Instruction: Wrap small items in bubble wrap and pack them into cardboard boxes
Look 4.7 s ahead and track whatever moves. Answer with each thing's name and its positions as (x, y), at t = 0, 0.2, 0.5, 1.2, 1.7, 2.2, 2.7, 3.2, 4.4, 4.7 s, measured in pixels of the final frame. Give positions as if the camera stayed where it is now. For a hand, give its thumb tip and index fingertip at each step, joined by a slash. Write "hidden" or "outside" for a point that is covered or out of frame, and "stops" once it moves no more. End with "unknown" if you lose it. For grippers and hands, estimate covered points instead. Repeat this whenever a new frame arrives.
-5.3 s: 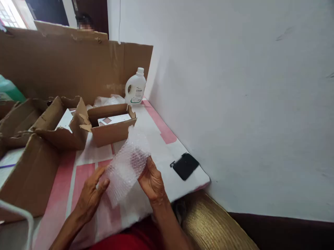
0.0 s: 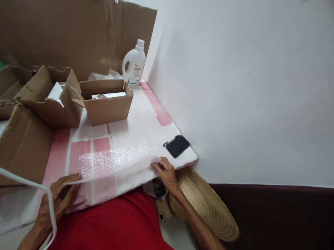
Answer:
clear bubble wrap sheet: (115, 167) (112, 162) (112, 163) (110, 162) (110, 163) (109, 164) (113, 163) (115, 162) (131, 157) (129, 157)
left hand: (77, 186)/(79, 181) (78, 178)/(76, 177) (78, 177)/(75, 174) (101, 187)/(109, 172) (102, 187)/(108, 173) (103, 187)/(109, 173) (82, 184)/(78, 175) (85, 176)/(75, 184) (126, 167)/(128, 164) (109, 165)/(101, 160)
right hand: (154, 163)/(153, 165) (151, 158)/(151, 163) (148, 153)/(151, 162) (147, 152)/(152, 160) (111, 188)/(118, 164) (132, 175)/(141, 159) (116, 182)/(113, 169) (115, 181)/(112, 173) (130, 173)/(127, 163) (129, 173)/(126, 163)

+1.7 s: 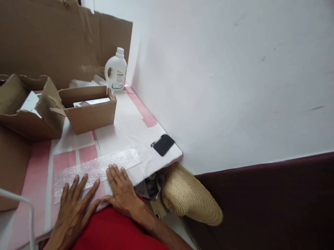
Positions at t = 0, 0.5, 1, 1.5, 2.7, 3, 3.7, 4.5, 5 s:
clear bubble wrap sheet: (98, 172) (97, 173) (101, 170) (103, 169) (119, 162) (117, 163) (136, 159) (133, 162) (130, 160)
left hand: (91, 198)/(97, 182) (92, 198)/(98, 182) (67, 199)/(62, 190) (70, 189)/(59, 201) (114, 173)/(116, 169) (97, 174)/(88, 170) (137, 160)/(134, 157) (130, 181)/(133, 165) (130, 180)/(134, 165)
right hand: (100, 198)/(107, 171) (122, 180)/(129, 162) (105, 190)/(102, 177) (105, 190)/(101, 181) (119, 178)/(115, 169) (118, 178)/(115, 169) (127, 170)/(122, 166) (138, 178)/(131, 176) (129, 172)/(136, 153)

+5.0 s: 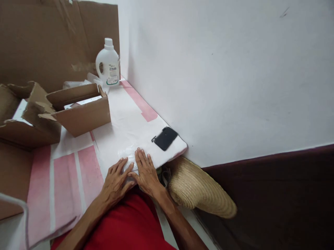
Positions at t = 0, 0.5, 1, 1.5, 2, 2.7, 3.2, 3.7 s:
clear bubble wrap sheet: (129, 158) (129, 159) (116, 163) (69, 99) (72, 103) (82, 103) (106, 94) (146, 83)
small open cardboard box: (80, 110) (80, 110) (80, 110) (80, 110) (80, 110) (85, 110) (109, 101) (144, 93)
left hand: (130, 179)/(133, 163) (123, 159)/(118, 148) (106, 162)/(111, 153) (52, 128)/(60, 127) (68, 102)/(71, 105) (76, 122)/(68, 120) (97, 107)/(93, 105) (139, 96)/(129, 88)
right hand: (130, 171)/(135, 151) (130, 171)/(135, 152) (124, 154)/(120, 148) (65, 87)/(80, 91) (77, 105)/(77, 102) (108, 107)/(105, 107) (124, 116)/(129, 109) (145, 112)/(155, 106)

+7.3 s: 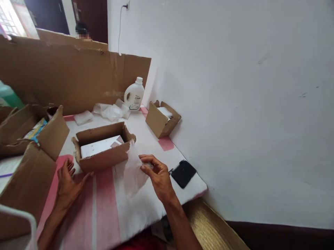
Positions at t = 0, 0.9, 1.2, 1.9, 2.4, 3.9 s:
clear bubble wrap sheet: (134, 170) (90, 206) (101, 204) (107, 225) (114, 219) (111, 216)
right hand: (141, 166)/(141, 161) (132, 190)/(134, 191) (136, 189)/(138, 191) (92, 246)/(96, 227) outside/(104, 205) (142, 205)/(144, 211)

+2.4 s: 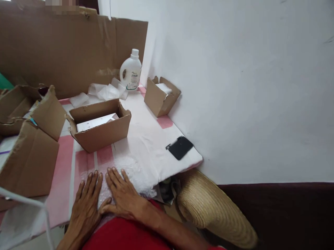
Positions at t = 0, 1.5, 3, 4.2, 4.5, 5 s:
clear bubble wrap sheet: (115, 184) (112, 182) (110, 179) (113, 178) stops
left hand: (106, 196)/(102, 176) (86, 199)/(85, 196) (96, 203)/(105, 193) (104, 199)/(101, 204) (106, 196)/(102, 193) (104, 201)/(112, 195)
right hand: (101, 206)/(105, 173) (140, 173)/(142, 177) (132, 185)/(129, 178) (128, 193)/(125, 196) (129, 193)/(126, 193) (123, 203)/(121, 193)

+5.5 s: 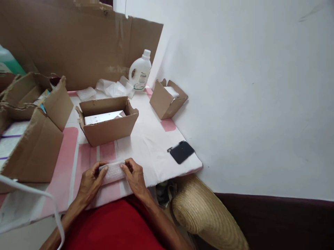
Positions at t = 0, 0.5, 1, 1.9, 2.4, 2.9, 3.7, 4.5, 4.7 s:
small open cardboard box: (108, 121) (108, 121) (108, 121) (108, 121) (108, 121) (111, 121) (187, 119) (185, 115) (184, 114)
clear bubble wrap sheet: (113, 172) (111, 169) (113, 170) (103, 111) (104, 113) (109, 117) (194, 118) (189, 112) (190, 109)
left hand: (107, 168)/(107, 166) (115, 184)/(117, 168) (106, 173)/(112, 165) (88, 140)/(85, 128) (88, 138)/(73, 123) (95, 139)/(87, 128) (170, 114)/(164, 101) (172, 109)/(169, 99) (173, 120)/(166, 108)
right hand: (122, 165)/(123, 169) (118, 172)/(116, 159) (119, 172)/(114, 168) (105, 106)/(106, 107) (134, 90)/(131, 92) (141, 126)/(132, 122) (186, 144)/(197, 139) unknown

